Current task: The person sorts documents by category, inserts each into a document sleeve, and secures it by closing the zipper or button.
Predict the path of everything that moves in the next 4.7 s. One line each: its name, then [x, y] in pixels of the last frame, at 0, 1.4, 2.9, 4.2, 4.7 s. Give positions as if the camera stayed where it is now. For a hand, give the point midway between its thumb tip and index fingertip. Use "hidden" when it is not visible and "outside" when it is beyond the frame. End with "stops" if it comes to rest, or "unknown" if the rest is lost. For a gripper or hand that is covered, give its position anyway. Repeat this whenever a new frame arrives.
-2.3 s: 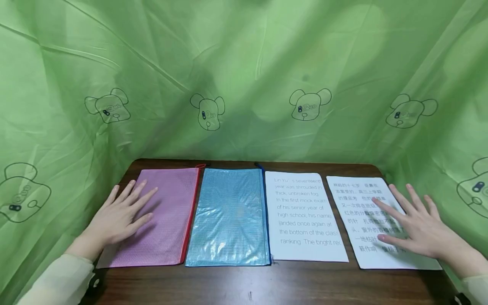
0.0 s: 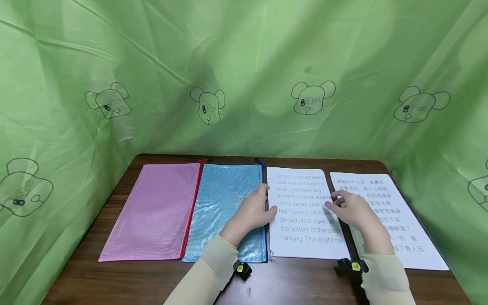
white paper with English text: [306, 211] [298, 189] [317, 191] [320, 205] [323, 213]
left hand: [272, 197] [268, 182] [263, 193] [260, 196] [260, 191]
right hand: [330, 202] [328, 185] [342, 181] [338, 189] [338, 194]

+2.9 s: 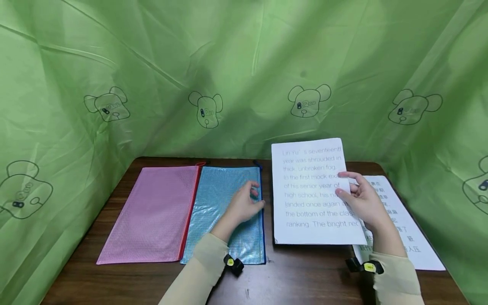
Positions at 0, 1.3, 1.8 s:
white paper with English text: [314, 192] [317, 206] [320, 214]
right hand: [339, 182] [335, 190] [335, 195]

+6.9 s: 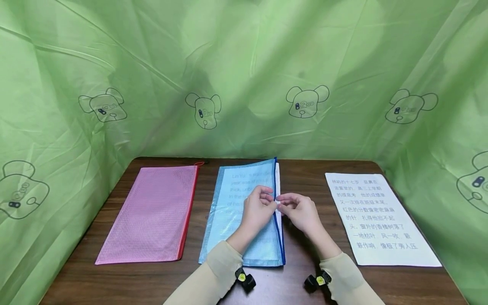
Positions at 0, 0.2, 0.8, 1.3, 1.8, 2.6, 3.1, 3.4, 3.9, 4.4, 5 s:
white paper with English text: [247, 212] [247, 214] [246, 214] [235, 212] [236, 213] [236, 213] [236, 213] [236, 213] [239, 218] stops
blue zipper document sleeve: [244, 213] [246, 214] [246, 215] [236, 212] [234, 212] [234, 212] [234, 212] [234, 212] [234, 216] [235, 218] [235, 221]
left hand: [273, 199] [276, 201] [275, 202] [265, 198] [258, 190] [258, 164] [259, 159] [258, 163] [260, 162] [264, 161] [267, 165]
right hand: [277, 204] [277, 205] [277, 205] [276, 204] [283, 198] [284, 173] [285, 168] [284, 167] [272, 163] [267, 164] [276, 169]

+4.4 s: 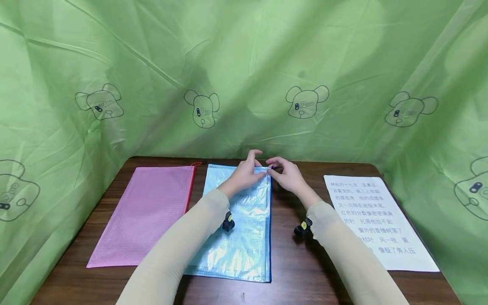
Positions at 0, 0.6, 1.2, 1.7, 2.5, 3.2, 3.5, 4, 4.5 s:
white paper with English text: [236, 222] [238, 225] [237, 226] [237, 226] [238, 222] [239, 214] [237, 211] [235, 207] [236, 206]
blue zipper document sleeve: [233, 220] [233, 223] [234, 224] [233, 224] [237, 220] [238, 213] [236, 211] stops
left hand: [263, 162] [267, 167] [264, 167] [262, 168] [257, 161] [248, 151] [243, 148] [241, 145] [244, 148]
right hand: [266, 166] [275, 171] [273, 172] [271, 179] [275, 204] [284, 233] [286, 241] [287, 243] [289, 234]

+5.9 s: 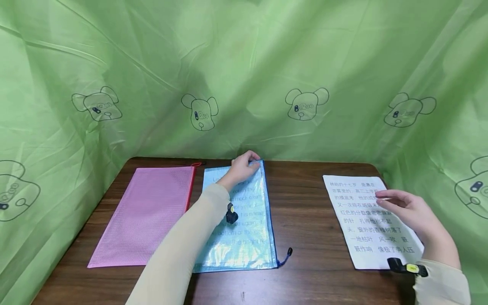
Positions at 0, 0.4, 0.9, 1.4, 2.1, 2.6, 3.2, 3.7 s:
white paper with Chinese text: [374, 219] [374, 219] [374, 219] [373, 220] [350, 224] [345, 216] [321, 206] [315, 203]
left hand: [258, 161] [270, 165] [316, 194] [331, 208] [324, 211] [321, 204] [295, 196] [284, 187]
right hand: [379, 201] [386, 202] [393, 203] [395, 205] [376, 211] [374, 210] [352, 201] [344, 200]

